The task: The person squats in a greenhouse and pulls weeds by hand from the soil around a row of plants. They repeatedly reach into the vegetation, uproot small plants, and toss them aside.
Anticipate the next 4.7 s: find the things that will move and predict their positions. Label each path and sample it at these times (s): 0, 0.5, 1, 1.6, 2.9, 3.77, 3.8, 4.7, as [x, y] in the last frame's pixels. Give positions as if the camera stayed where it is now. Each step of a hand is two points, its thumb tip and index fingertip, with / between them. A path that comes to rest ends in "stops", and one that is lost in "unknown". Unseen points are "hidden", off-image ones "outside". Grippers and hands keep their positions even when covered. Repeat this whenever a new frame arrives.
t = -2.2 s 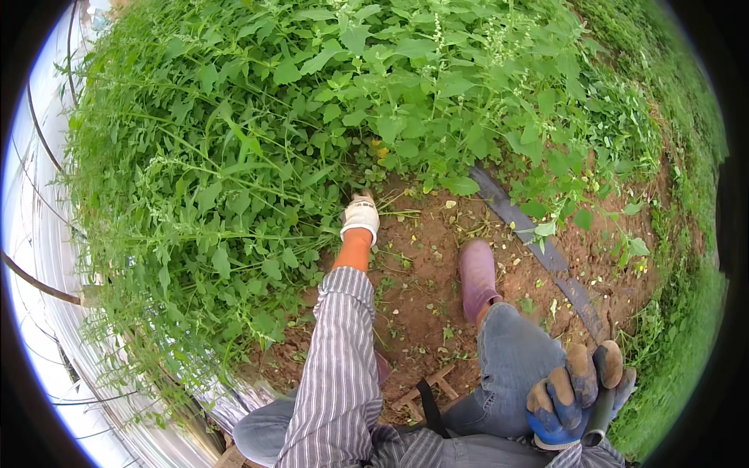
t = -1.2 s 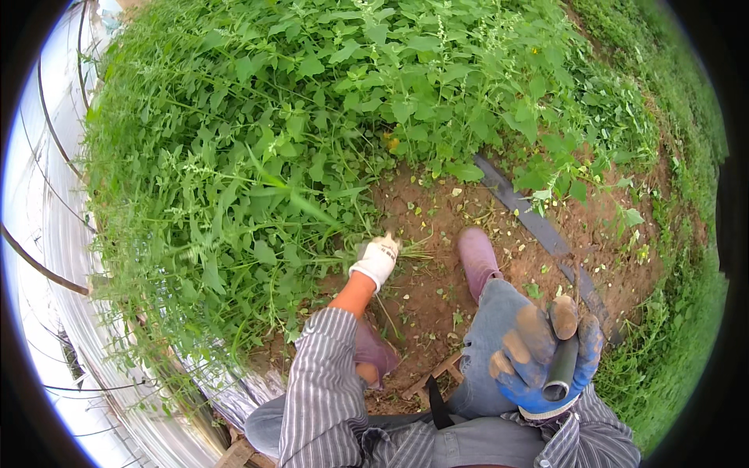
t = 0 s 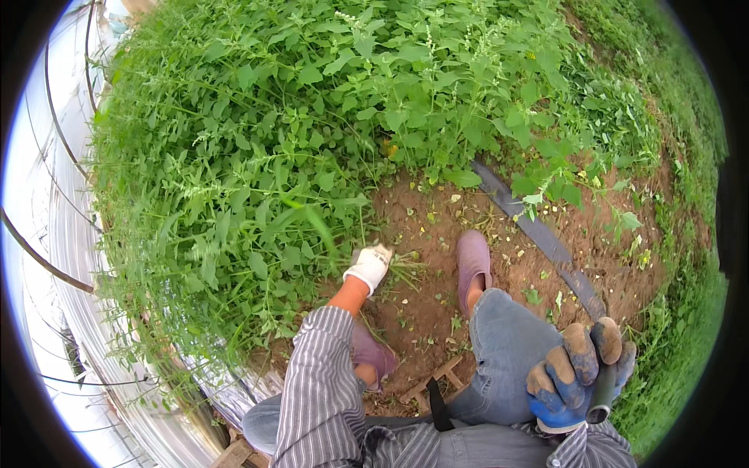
small hand hoe with metal tube handle: [605, 384] [605, 361] [608, 357] [595, 363] [602, 366] [591, 359] [589, 356] [590, 324]
bunch of long-stemmed leafy weeds: [322, 260] [310, 232] [299, 258] [304, 256] [279, 281] [291, 259] [292, 264] [254, 245]
left hand: [383, 258]/[383, 255] [363, 221]/[362, 216] [359, 259]/[358, 256] [360, 249]/[360, 234] [330, 277]/[329, 268] [339, 241]/[337, 238] [342, 240]/[341, 239] [257, 235]/[252, 224]
right hand: [636, 335]/[613, 360] [628, 316]/[608, 334] [632, 315]/[613, 334] [622, 314]/[603, 338] [648, 332]/[633, 353] [605, 317]/[602, 337] [610, 317]/[608, 337] [617, 301]/[600, 303]

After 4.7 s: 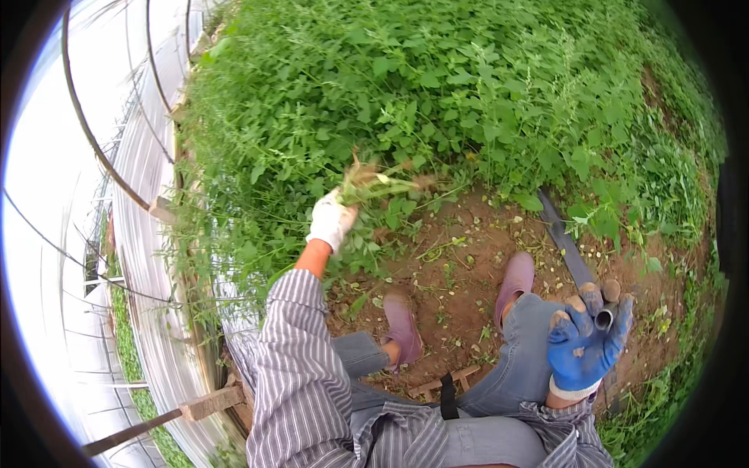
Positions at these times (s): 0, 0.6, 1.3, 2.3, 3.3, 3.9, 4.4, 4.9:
small hand hoe with metal tube handle: [606, 314] [602, 258] [568, 241] [564, 315] [518, 303] [489, 301] [533, 305] [541, 306]
bunch of long-stemmed leafy weeds: [342, 205] [244, 287] [139, 346] hidden hidden hidden hidden hidden
bunch of leafy weeds and grass: hidden hidden hidden hidden hidden [449, 304] [398, 222] [382, 234]
left hand: [348, 197]/[345, 187] [230, 294]/[229, 294] [154, 373]/[154, 377] [315, 301]/[320, 289] [414, 241]/[417, 223] [430, 307]/[436, 298] [410, 219]/[410, 209] [399, 226]/[398, 225]
right hand: [629, 301]/[615, 294] [614, 270]/[598, 254] [589, 256]/[571, 229] [605, 324]/[581, 299] [553, 284]/[529, 273] [527, 280]/[498, 271] [559, 290]/[539, 268] [570, 275]/[547, 280]

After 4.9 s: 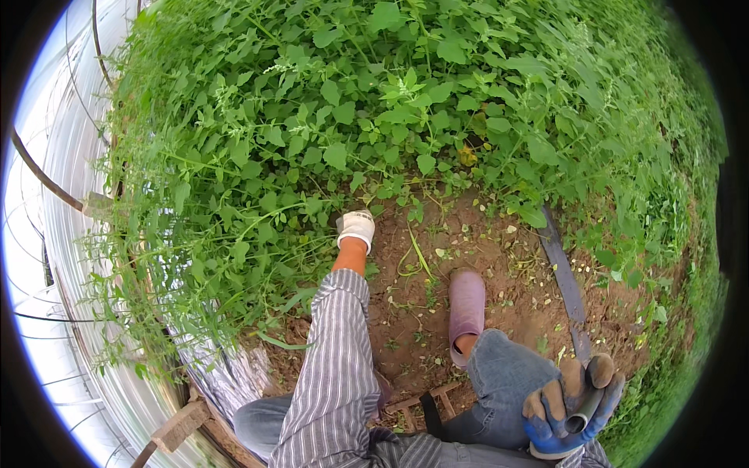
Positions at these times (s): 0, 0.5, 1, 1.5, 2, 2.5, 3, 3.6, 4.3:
small hand hoe with metal tube handle: [586, 407] [577, 415] [583, 414] [574, 416] [571, 426] [573, 418] [569, 430] [567, 426] [565, 425]
bunch of leafy weeds and grass: [339, 234] [337, 278] [314, 225] [320, 237] [336, 269] [326, 245] [338, 268] [319, 257] [348, 306]
left hand: [361, 225]/[359, 223] [377, 277]/[380, 271] [333, 212]/[332, 205] [347, 229]/[346, 227] [368, 270]/[370, 259] [350, 243]/[346, 231] [367, 282]/[368, 275] [342, 257]/[337, 234] [367, 314]/[370, 303]
right hand: [621, 371]/[600, 381] [613, 378]/[593, 388] [613, 375]/[596, 373] [609, 380]/[589, 355] [606, 388]/[586, 368] [610, 376]/[587, 386] [609, 380]/[583, 392] [604, 379]/[579, 392] [607, 384]/[580, 398]

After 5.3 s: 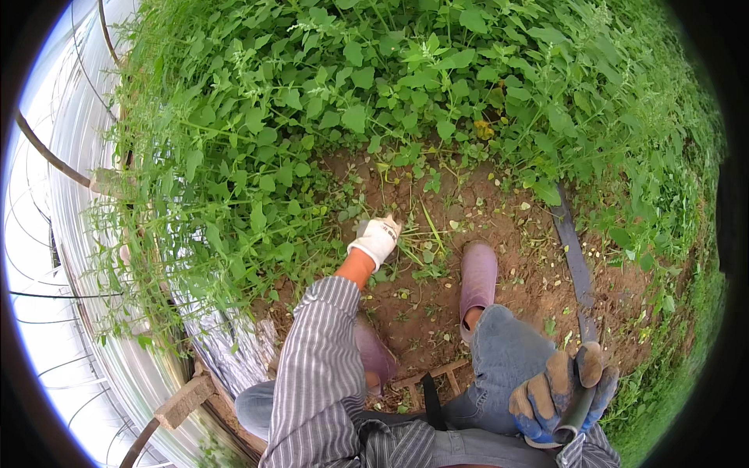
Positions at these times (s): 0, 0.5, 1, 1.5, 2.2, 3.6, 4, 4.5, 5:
small hand hoe with metal tube handle: [578, 409] [585, 408] [586, 404] [575, 411] [581, 416] [578, 418] [597, 394] [598, 287] [551, 269]
bunch of leafy weeds and grass: [365, 240] [363, 258] [323, 217] [343, 266] [318, 237] [312, 254] [332, 271] [278, 267] [115, 392]
left hand: [390, 234]/[394, 225] [384, 250]/[385, 240] [338, 212]/[336, 204] [376, 263]/[372, 258] [334, 229]/[334, 228] [339, 242]/[334, 238] [353, 256]/[350, 245] [262, 264]/[270, 249] [109, 413]/[111, 411]
right hand: [625, 364]/[601, 377] [629, 353]/[605, 368] [620, 368]/[601, 379] [612, 364]/[587, 379] [628, 364]/[602, 378] [612, 371]/[589, 386] [625, 357]/[604, 371] [619, 296]/[598, 276] [578, 280]/[551, 249]

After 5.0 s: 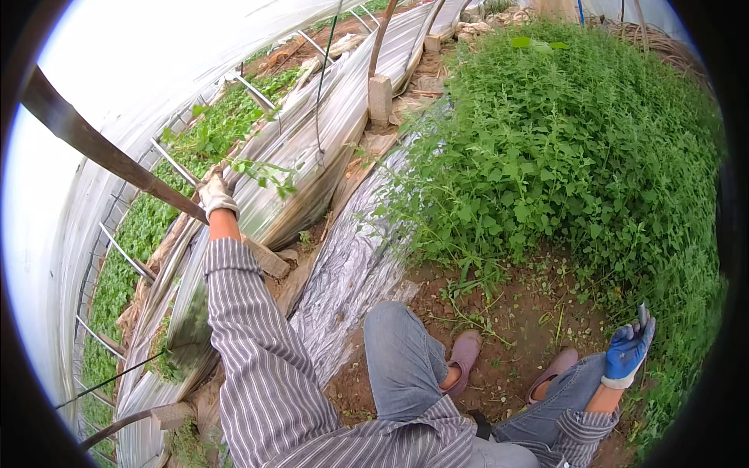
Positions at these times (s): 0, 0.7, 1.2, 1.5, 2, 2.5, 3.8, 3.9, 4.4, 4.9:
small hand hoe with metal tube handle: [642, 316] [650, 287] [639, 298] [658, 319] [662, 342] [663, 352] [653, 343] [653, 343] [652, 364] [652, 360]
bunch of weeds with muddy roots: hidden hidden hidden hidden [491, 287] [466, 266] [447, 280] [451, 282] [487, 279] [475, 250]
left hand: [216, 167]/[216, 169] [473, 313]/[476, 308] [492, 348]/[498, 342] [494, 350]/[495, 348] [509, 298]/[509, 298] [484, 273]/[484, 269] [465, 292]/[464, 286] [472, 297]/[471, 294] [511, 288]/[510, 287] [496, 261]/[495, 256]
right hand: [650, 322]/[645, 308] [654, 273]/[645, 261] [651, 307]/[645, 285] [664, 323]/[661, 307] [665, 343]/[665, 327] [665, 349]/[664, 336] [658, 340]/[654, 324] [659, 339]/[654, 323] [658, 355]/[655, 343] [660, 356]/[656, 342]

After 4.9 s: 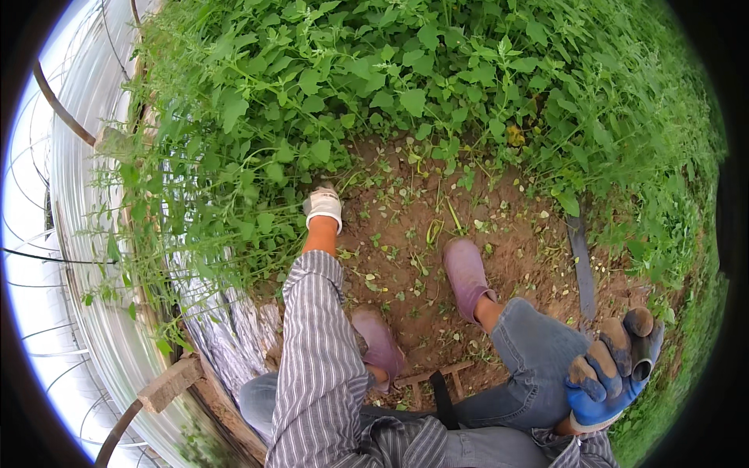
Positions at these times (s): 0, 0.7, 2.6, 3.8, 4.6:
small hand hoe with metal tube handle: [641, 358] [625, 371] [568, 278] [526, 346] [587, 366]
bunch of weeds with muddy roots: [304, 211] [338, 277] [260, 285] hidden hidden
left hand: [336, 201]/[333, 195] [386, 285]/[386, 279] [208, 255]/[208, 219] [330, 322]/[329, 309] [319, 222]/[316, 213]
right hand: [658, 330]/[647, 321] [644, 334]/[631, 330] [597, 271]/[568, 255] [557, 337]/[525, 325] [614, 338]/[590, 335]

